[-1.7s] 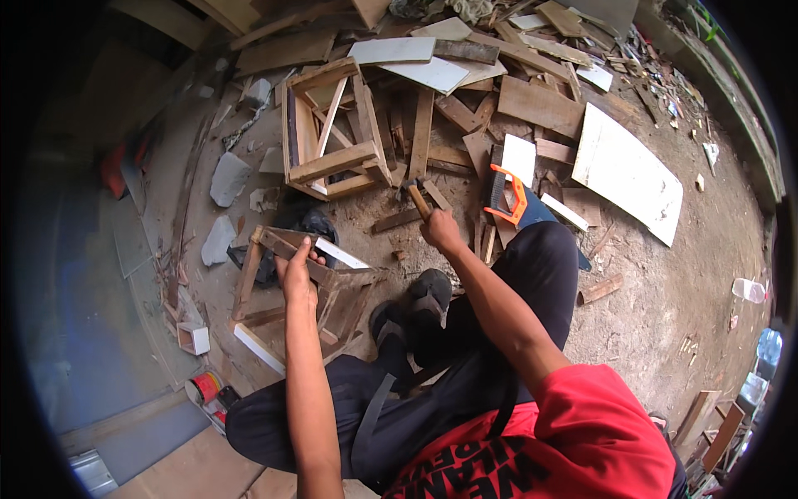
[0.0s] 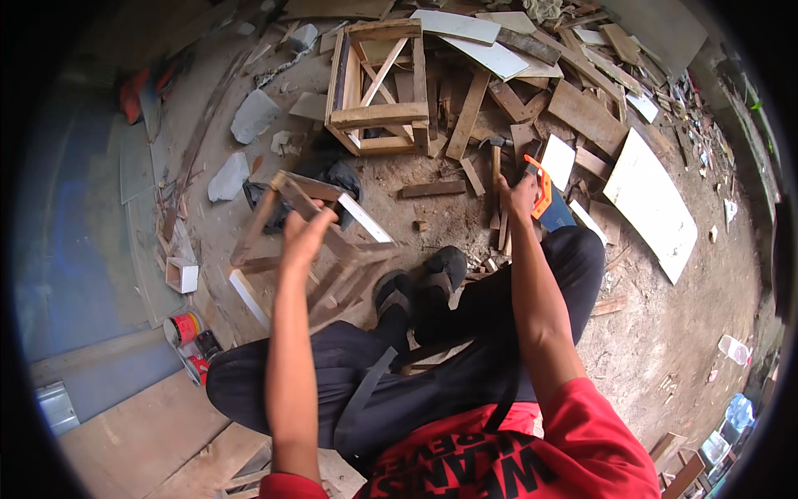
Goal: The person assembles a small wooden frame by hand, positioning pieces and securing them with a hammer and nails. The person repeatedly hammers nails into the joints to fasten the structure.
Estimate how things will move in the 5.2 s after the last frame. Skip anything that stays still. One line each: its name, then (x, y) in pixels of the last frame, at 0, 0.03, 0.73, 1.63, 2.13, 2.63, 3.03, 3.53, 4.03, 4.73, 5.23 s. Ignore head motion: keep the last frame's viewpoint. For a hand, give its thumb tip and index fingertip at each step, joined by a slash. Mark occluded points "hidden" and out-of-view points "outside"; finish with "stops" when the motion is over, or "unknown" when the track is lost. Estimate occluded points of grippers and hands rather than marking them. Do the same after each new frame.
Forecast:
small dark wooden frame: (312, 253) (310, 251) (256, 257) (333, 254) (319, 285) (307, 286) (333, 290) (329, 299) (326, 297) (333, 297) (334, 295)
black plastic bag: (312, 193) (312, 193) (312, 193) (312, 193) (312, 193) (312, 193) (312, 193) (312, 193) (306, 198) (295, 198) (295, 198)
left hand: (329, 211)/(321, 204) (318, 209)/(314, 205) (177, 244)/(199, 258) (230, 266)/(274, 259) (242, 269)/(268, 279) (240, 271)/(265, 284) (257, 285)/(280, 299) (257, 292)/(279, 301) stops
right hand: (501, 177)/(531, 172) (498, 176)/(529, 171) (360, 169)/(376, 150) (354, 224)/(376, 227) (346, 232)/(355, 251) (322, 242)/(336, 253) (329, 250)/(346, 248) (341, 196)/(339, 197) (351, 198)/(341, 194) (348, 183)/(345, 179) (343, 183)/(337, 173)

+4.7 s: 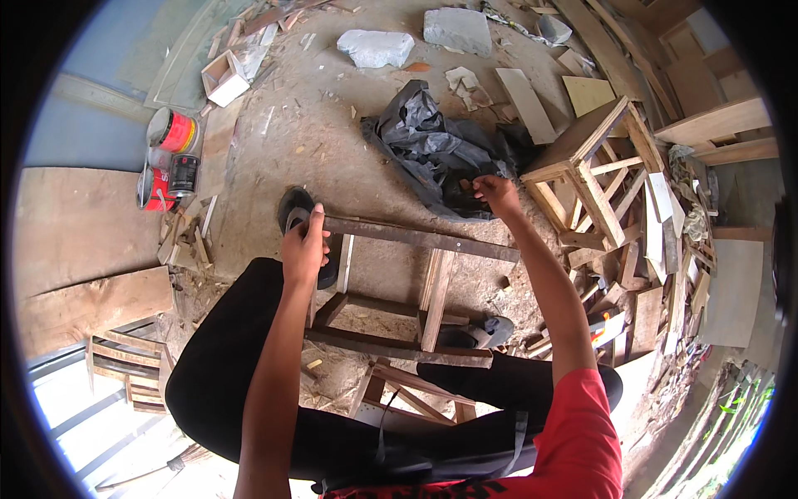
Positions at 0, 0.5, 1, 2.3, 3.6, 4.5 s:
small dark wooden frame: (399, 289) (402, 288) (399, 285) (407, 272) (416, 256) (412, 249)
metal nail: hidden hidden (491, 189) (509, 300) (504, 290) (478, 242)
left hand: (321, 207)/(327, 232) (321, 206)/(325, 231) (321, 203)/(325, 227) (361, 219)/(304, 192) (425, 285)/(418, 256) (438, 263)/(431, 226)
right hand: (477, 185)/(476, 178) (481, 186)/(479, 168) (508, 195)/(499, 181) (518, 305)/(510, 292) (510, 291)/(522, 277) (488, 237)/(499, 222)

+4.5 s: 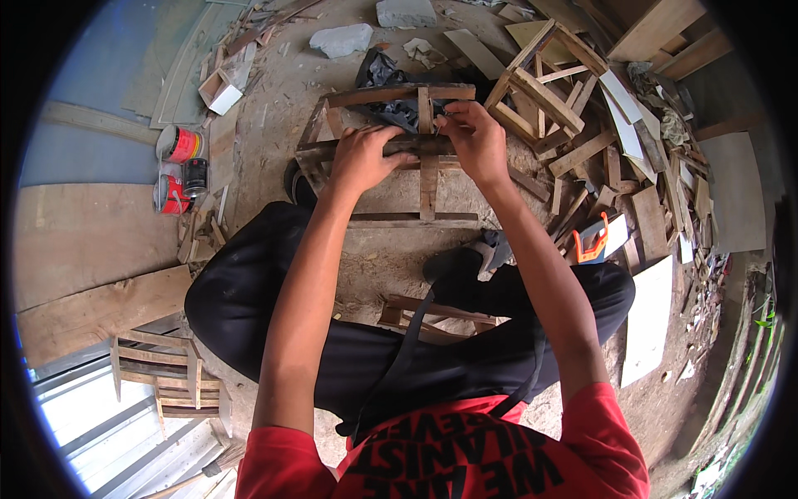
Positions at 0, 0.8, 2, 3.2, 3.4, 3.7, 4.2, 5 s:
small dark wooden frame: (389, 152) (389, 155) (389, 175) (404, 179) (406, 176) (399, 173) (388, 174) (383, 180)
claw hammer with wooden handle: (575, 206) (575, 206) (575, 206) (575, 206) (575, 206) (582, 195) (597, 187) (458, 247)
metal nail: (438, 130) (433, 131) (435, 218) (429, 225) (435, 227) (434, 230) (437, 227) (446, 225)
left hand: (413, 158)/(400, 133) (412, 159)/(399, 133) (409, 231)/(398, 217) (426, 226)/(425, 220) (430, 228)/(428, 223) (431, 231)/(429, 226) (438, 227)/(434, 225) (444, 225)/(438, 225)
right hand: (443, 123)/(450, 112) (438, 132)/(438, 109) (446, 220)/(451, 211) (512, 178)/(529, 161) (579, 176)/(589, 184) (564, 206)/(572, 212) (583, 184)/(583, 195) (478, 271)/(482, 272)

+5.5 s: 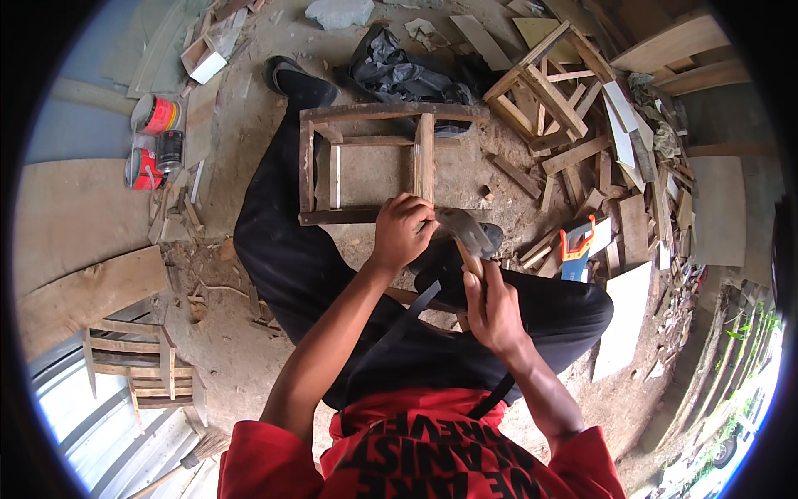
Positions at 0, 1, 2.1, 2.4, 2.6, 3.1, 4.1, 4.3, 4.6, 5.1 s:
claw hammer with wooden handle: (469, 249) (509, 178) (494, 170) stops
black plastic bag: (405, 75) (405, 75) (405, 75) (408, 84) (412, 90) (411, 91) (406, 96) (408, 94) (409, 87) (411, 86)
left hand: (436, 219)/(430, 218) (427, 215)/(424, 202) (412, 209)/(408, 210) (406, 209)/(404, 214) stops
right hand: (469, 277)/(476, 268) (507, 197)/(517, 198) (442, 102)/(435, 96) (428, 121)/(418, 105) (437, 135)/(431, 121) (432, 128)/(421, 119) (430, 109)/(425, 104) (435, 131)/(423, 118) (432, 116)/(427, 112) (465, 97)/(445, 95)

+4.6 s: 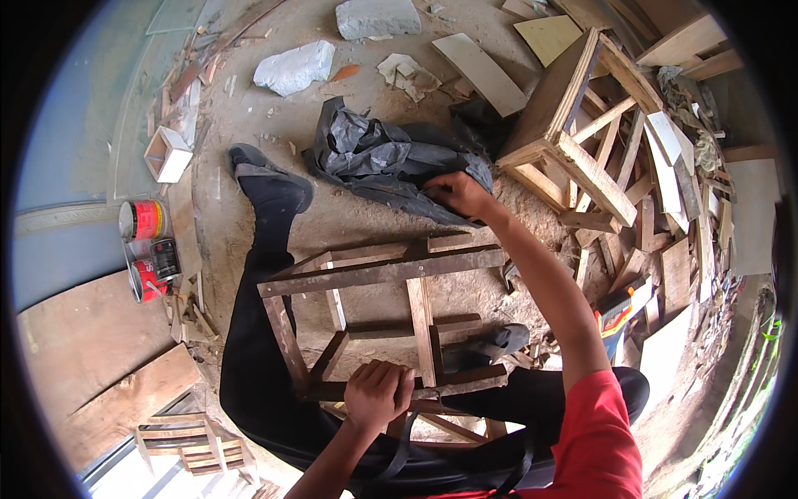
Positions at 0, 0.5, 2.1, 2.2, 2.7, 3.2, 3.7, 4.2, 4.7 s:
small dark wooden frame: (374, 319) (377, 319) (374, 326) (375, 320) (375, 321) (373, 322) (374, 325) (373, 323) (379, 341)
small bunch of metal nails: hidden (451, 180) (461, 172) (452, 181) (455, 183) (459, 186) (468, 160) (535, 252) hidden
left hand: (405, 371)/(401, 377) (405, 369)/(400, 377) (407, 369)/(397, 379) (408, 365)/(397, 375) (407, 364)/(396, 374) (409, 361)/(397, 373) (412, 358)/(399, 367) (408, 354)/(397, 364) (399, 366)/(402, 350)
right hand: (433, 195)/(426, 189) (471, 164)/(445, 165) (461, 137)/(453, 152) (451, 151)/(443, 164) (435, 205)/(430, 193) (464, 162)/(456, 163) (489, 135)/(455, 140) (541, 242)/(538, 234) (535, 289)/(543, 272)

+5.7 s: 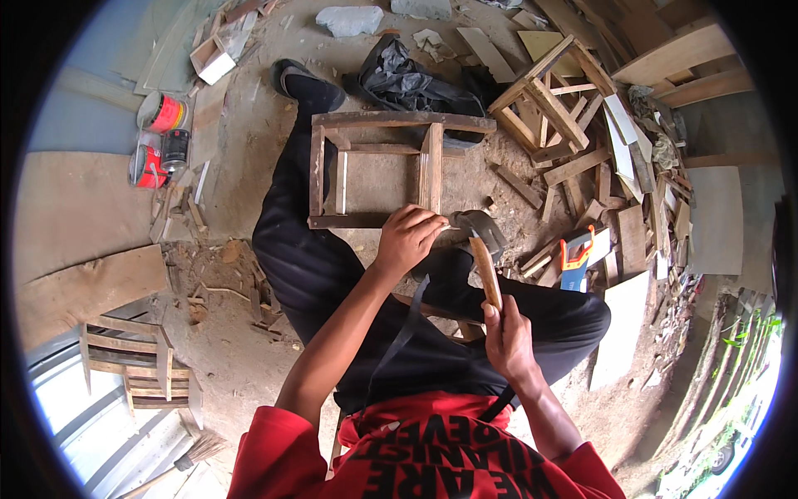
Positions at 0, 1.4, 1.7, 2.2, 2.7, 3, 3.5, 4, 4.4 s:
claw hammer with wooden handle: (484, 262) (502, 274) (485, 274) (496, 273) (467, 269) (504, 283) (469, 276) (471, 269) (464, 270)
left hand: (439, 229)/(439, 222) (442, 226)/(442, 222) (442, 225)/(441, 220) (440, 225)/(439, 214) (446, 188)/(416, 217) stops
right hand: (487, 306)/(491, 309) (488, 319)/(495, 304) (482, 317)/(489, 311) (477, 314)/(488, 300) (472, 311)/(461, 319) (482, 328)/(473, 324) (471, 318)/(465, 327) stops

